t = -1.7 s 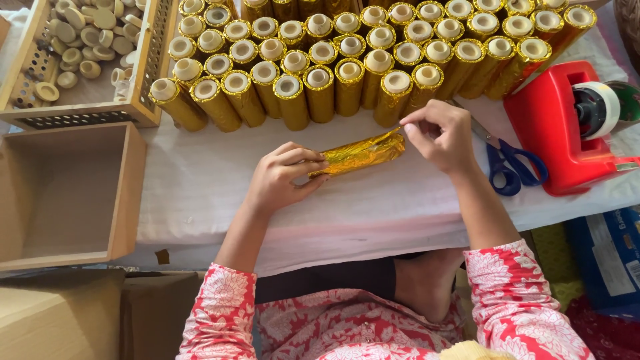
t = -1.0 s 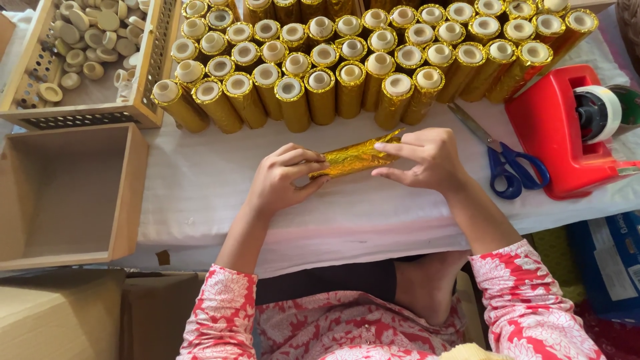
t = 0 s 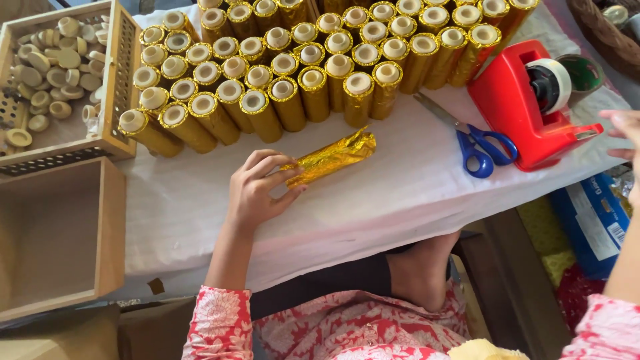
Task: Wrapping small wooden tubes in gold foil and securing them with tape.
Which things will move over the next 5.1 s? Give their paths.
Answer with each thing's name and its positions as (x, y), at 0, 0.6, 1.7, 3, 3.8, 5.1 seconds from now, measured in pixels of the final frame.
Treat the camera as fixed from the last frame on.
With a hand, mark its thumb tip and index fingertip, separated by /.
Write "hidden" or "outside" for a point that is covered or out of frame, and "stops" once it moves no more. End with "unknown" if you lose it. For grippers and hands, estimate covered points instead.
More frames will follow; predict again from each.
right hand: (619, 112)/(609, 114) (583, 117)/(580, 120) (603, 139)/(602, 130) (468, 220)/(468, 211) (317, 177)/(315, 160) (314, 179)/(323, 168)

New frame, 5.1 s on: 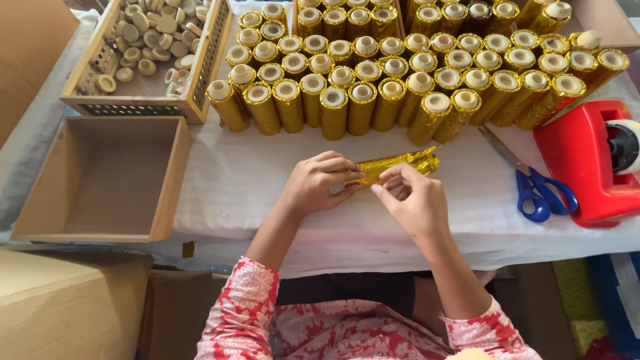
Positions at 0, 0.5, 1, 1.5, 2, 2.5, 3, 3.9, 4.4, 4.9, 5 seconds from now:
gold foil-wrapped tube: (388, 168) (385, 168) (388, 169) (386, 167) (388, 168) (388, 166) (392, 166) (379, 145) (366, 148) (373, 156) (374, 155)
left hand: (357, 186)/(361, 177) (358, 189)/(362, 180) (357, 188)/(363, 174) (361, 189)/(359, 172) (360, 188)/(359, 173) (364, 194)/(365, 164) (371, 197)/(374, 141) (370, 179)/(368, 127) (366, 179)/(372, 141) (355, 159)/(361, 130) (353, 154)/(360, 133)
right hand: (375, 187)/(384, 178) (371, 179)/(382, 165) (371, 176)/(374, 167) (378, 179)/(391, 175) (371, 184)/(370, 170) (415, 120)/(423, 127) (440, 124)/(435, 129) (457, 117)/(435, 124) (429, 139)/(415, 134) (415, 148)/(407, 136) (397, 160)/(399, 137)

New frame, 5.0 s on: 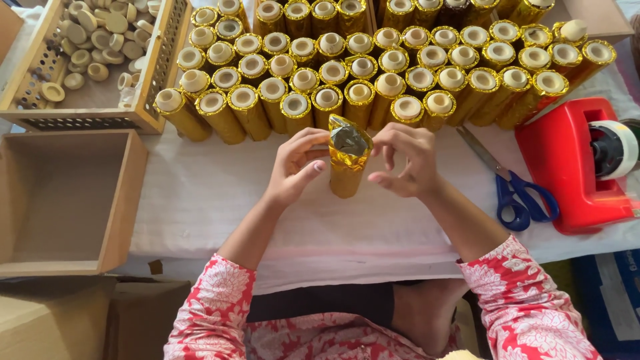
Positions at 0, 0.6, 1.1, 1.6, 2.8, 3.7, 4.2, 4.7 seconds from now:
gold foil-wrapped tube: (348, 164) (347, 177) (348, 178) (349, 180) (346, 179) stops
left hand: (325, 164)/(334, 138) (340, 171)/(342, 151) (339, 177)/(337, 161) (344, 176)/(340, 157) (335, 174)/(344, 160) (329, 165)/(335, 149) stops
right hand: (370, 171)/(374, 145) (357, 169)/(362, 153) (359, 170)/(362, 161) (365, 176)/(361, 163) (368, 182)/(363, 172) (360, 187)/(349, 174) (356, 183)/(348, 176) (355, 189)/(347, 173)

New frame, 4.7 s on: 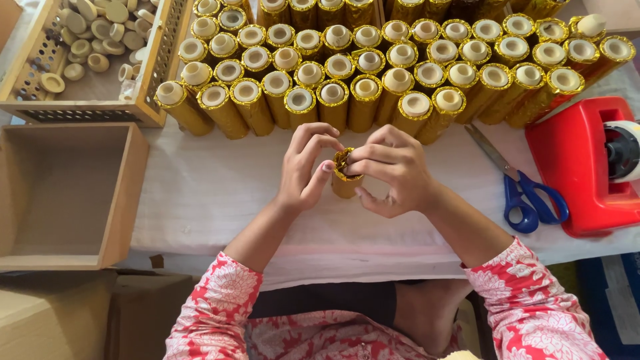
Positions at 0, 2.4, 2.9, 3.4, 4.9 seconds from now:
gold foil-wrapped tube: (346, 177) (348, 162) (341, 162) (340, 166) (346, 159)
right hand: (358, 186)/(351, 170) (338, 164)/(349, 148) (333, 166)/(343, 150) (331, 168)/(342, 151) (336, 170)/(346, 152)

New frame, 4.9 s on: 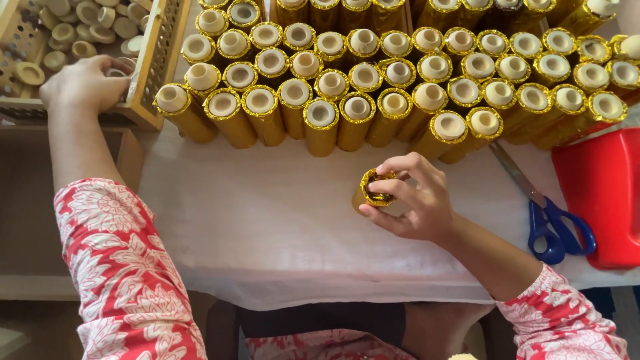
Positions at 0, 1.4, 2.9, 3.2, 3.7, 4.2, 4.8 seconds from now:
left hand: (132, 84)/(117, 70) (396, 205)/(393, 127) (391, 226)/(399, 190) (388, 224)/(397, 193) (389, 224)/(399, 190) (389, 222)/(394, 196) (387, 220)/(391, 192)
right hand: (361, 204)/(374, 187) (372, 213)/(412, 172) (397, 193)/(400, 188) (392, 207)/(396, 203) (391, 199)/(394, 197) (383, 216)/(394, 196) (374, 219)/(388, 198)

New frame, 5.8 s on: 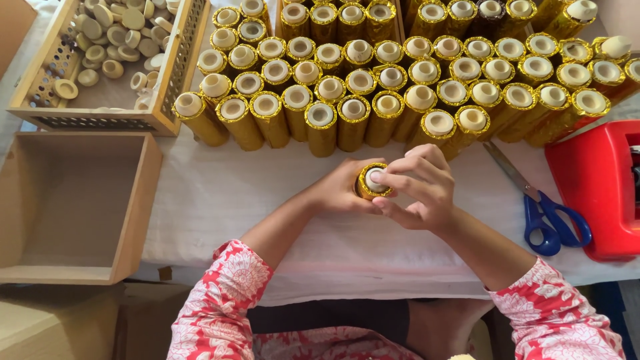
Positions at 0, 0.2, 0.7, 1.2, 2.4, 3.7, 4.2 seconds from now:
gold foil-wrapped tube: (372, 183) (372, 184) (371, 183) (373, 183) (396, 167) (103, 99) (147, 89)
small round wooden cap: (377, 179) (377, 180) (376, 179) (376, 178) (408, 167) (78, 102) (127, 99)
left hand: (383, 210)/(388, 186) (383, 210)/(386, 186) (380, 210)/(390, 183) (370, 214)/(376, 195) (379, 206)/(369, 189) (135, 93)/(115, 96) (172, 89)/(153, 82)
right hand: (371, 198)/(377, 178) (374, 196)/(379, 181) (367, 200)/(377, 171) (372, 211)/(365, 157) (385, 182)/(402, 142) (368, 200)/(379, 152) (361, 204)/(366, 164)

